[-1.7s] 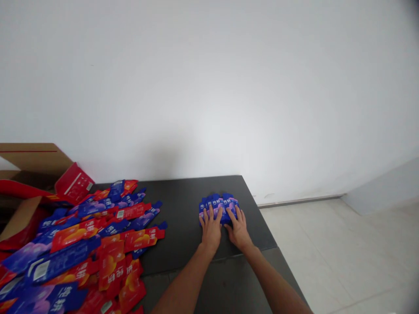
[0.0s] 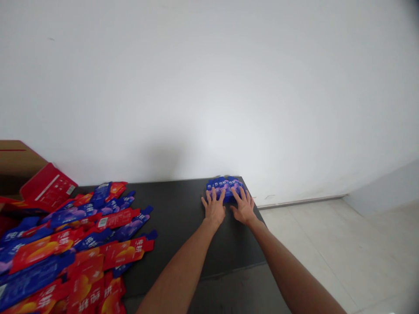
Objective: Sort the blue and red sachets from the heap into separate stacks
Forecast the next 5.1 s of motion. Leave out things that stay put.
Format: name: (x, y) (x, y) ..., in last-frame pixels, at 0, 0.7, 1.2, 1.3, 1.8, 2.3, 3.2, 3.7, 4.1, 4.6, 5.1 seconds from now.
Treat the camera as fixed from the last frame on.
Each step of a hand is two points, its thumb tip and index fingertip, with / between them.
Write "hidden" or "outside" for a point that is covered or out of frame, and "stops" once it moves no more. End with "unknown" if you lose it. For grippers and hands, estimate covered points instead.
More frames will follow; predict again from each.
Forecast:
left hand: (223, 208)/(224, 189) (187, 249)/(186, 223) (143, 300)/(147, 269) (137, 308)/(142, 277) outside/(118, 307) outside outside outside outside outside outside
right hand: (234, 206)/(233, 189) (202, 242)/(203, 220) (158, 289)/(158, 261) (151, 301)/(150, 271) outside outside outside outside outside outside outside

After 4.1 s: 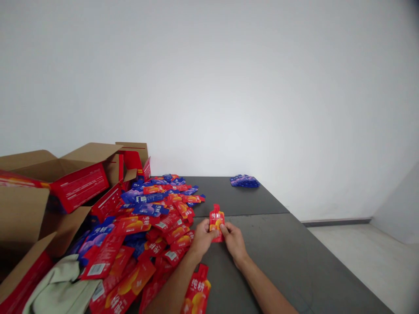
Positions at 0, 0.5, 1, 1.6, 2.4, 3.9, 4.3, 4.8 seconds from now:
red sachet: (217, 223) (211, 230) (211, 230) (211, 236) (226, 221) (236, 218) stops
red sachet: hidden hidden hidden hidden hidden (188, 236) (193, 233) (206, 236)
left hand: (221, 230)/(218, 225) (213, 221)/(213, 223) (213, 222)/(214, 222) (209, 216)/(210, 219) (214, 236)/(216, 224) (196, 236)/(193, 231) (198, 236)/(202, 236) (201, 218)/(202, 217)
right hand: (222, 223)/(219, 231) (219, 227)/(220, 236) (219, 229)/(218, 236) (216, 230)/(214, 241) (231, 224)/(232, 221) (211, 244)/(206, 234) (211, 244)/(206, 233) (208, 240)/(206, 239)

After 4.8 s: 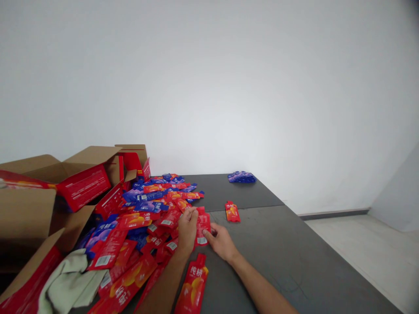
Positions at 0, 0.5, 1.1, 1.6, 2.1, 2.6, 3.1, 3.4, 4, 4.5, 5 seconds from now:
red sachet: (232, 212) (232, 212) (232, 212) (232, 212) (232, 212) (236, 209) (238, 209) stops
red sachet: (203, 227) (203, 230) (205, 217) (213, 210) (223, 211) (230, 210) (232, 209) stops
red sachet: hidden hidden hidden hidden hidden hidden hidden hidden hidden (170, 220) (190, 216)
left hand: (198, 211)/(199, 210) (197, 211)/(198, 213) (207, 221)/(208, 219) (215, 217)/(212, 213) (225, 217)/(226, 215) (233, 218)/(232, 214) (238, 218)/(235, 212) (233, 220)/(231, 210) (190, 222)/(190, 211) (177, 225)/(177, 219) (188, 215)/(188, 220)
right hand: (204, 231)/(203, 230) (203, 233)/(203, 235) (208, 236)/(209, 215) (224, 222)/(221, 214) (236, 222)/(231, 216) (240, 223)/(237, 214) (244, 221)/(238, 213) (239, 221)/(235, 210) (211, 226)/(204, 216) (203, 231)/(196, 223) (203, 225)/(199, 220)

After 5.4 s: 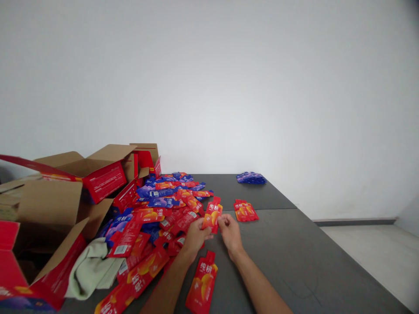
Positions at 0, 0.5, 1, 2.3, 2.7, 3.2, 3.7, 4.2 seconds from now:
red sachet: (212, 215) (218, 227) (220, 230) (236, 209) stops
left hand: (213, 227)/(213, 223) (214, 239)/(215, 235) (218, 241)/(216, 242) (235, 216)/(234, 215) (241, 218)/(241, 213) (238, 222)/(236, 213) (203, 225)/(203, 216) (194, 230)/(198, 221)
right hand: (219, 217)/(219, 221) (226, 213)/(229, 220) (227, 212)/(225, 217) (248, 222)/(244, 213) (253, 227)/(247, 213) (247, 220)/(243, 209) (221, 222)/(217, 215) (212, 232)/(206, 218)

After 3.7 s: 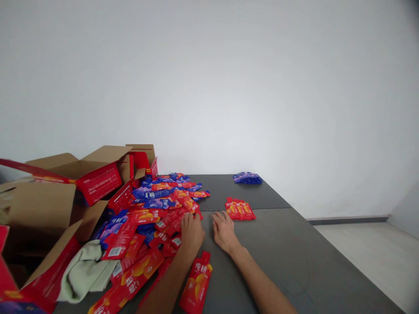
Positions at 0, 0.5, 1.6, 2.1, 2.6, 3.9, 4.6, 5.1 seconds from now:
red sachet: hidden (195, 226) (203, 220) (217, 210) (224, 209) stops
red sachet: hidden hidden hidden hidden hidden (194, 208) (204, 222) (212, 210)
left hand: (198, 225)/(198, 217) (189, 230)/(194, 222) (210, 230)/(209, 227) (216, 219)/(216, 214) (221, 214)/(222, 211) (202, 209)/(206, 208) (204, 202)/(200, 213) (214, 217)/(211, 214)
right hand: (216, 223)/(212, 216) (207, 232)/(201, 218) (212, 219)/(208, 223) (229, 218)/(228, 210) (239, 222)/(236, 211) (218, 225)/(213, 218) (206, 225)/(209, 232) (214, 220)/(211, 214)

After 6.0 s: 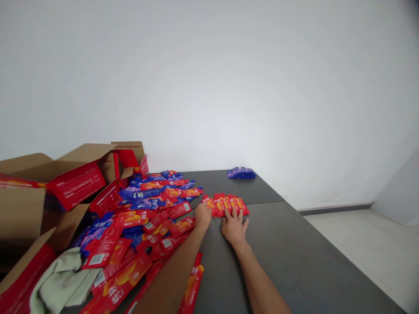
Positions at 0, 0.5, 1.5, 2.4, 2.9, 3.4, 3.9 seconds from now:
red sachet: (183, 226) (183, 226) (184, 230) (227, 205) (237, 204) stops
left hand: (209, 210)/(210, 206) (217, 217)/(218, 208) (191, 226)/(187, 218) (228, 212)/(229, 207) (240, 210)/(239, 204) (239, 212)/(240, 205) (215, 224)/(213, 214)
right hand: (225, 219)/(226, 210) (226, 218)/(226, 209) (207, 226)/(202, 222) (235, 210)/(233, 204) (246, 210)/(243, 204) (246, 214)/(243, 207) (228, 218)/(225, 209)

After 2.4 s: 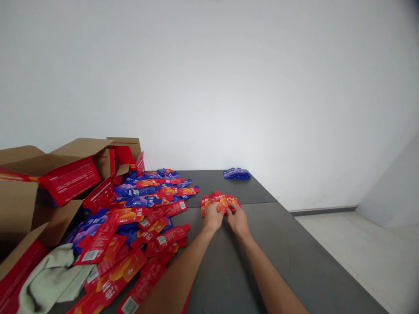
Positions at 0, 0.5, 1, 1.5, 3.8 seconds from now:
red sachet: (223, 204) (232, 203) (233, 203) (232, 203) hidden
red sachet: (167, 239) (167, 239) (167, 239) (167, 239) (226, 201)
left hand: (223, 211)/(225, 206) (235, 209)/(234, 203) (234, 211)/(235, 205) (210, 223)/(209, 213) (223, 205)/(222, 198)
right hand: (230, 210)/(229, 203) (240, 210)/(238, 204) (240, 214)/(238, 206) (224, 216)/(220, 208) (231, 213)/(232, 202)

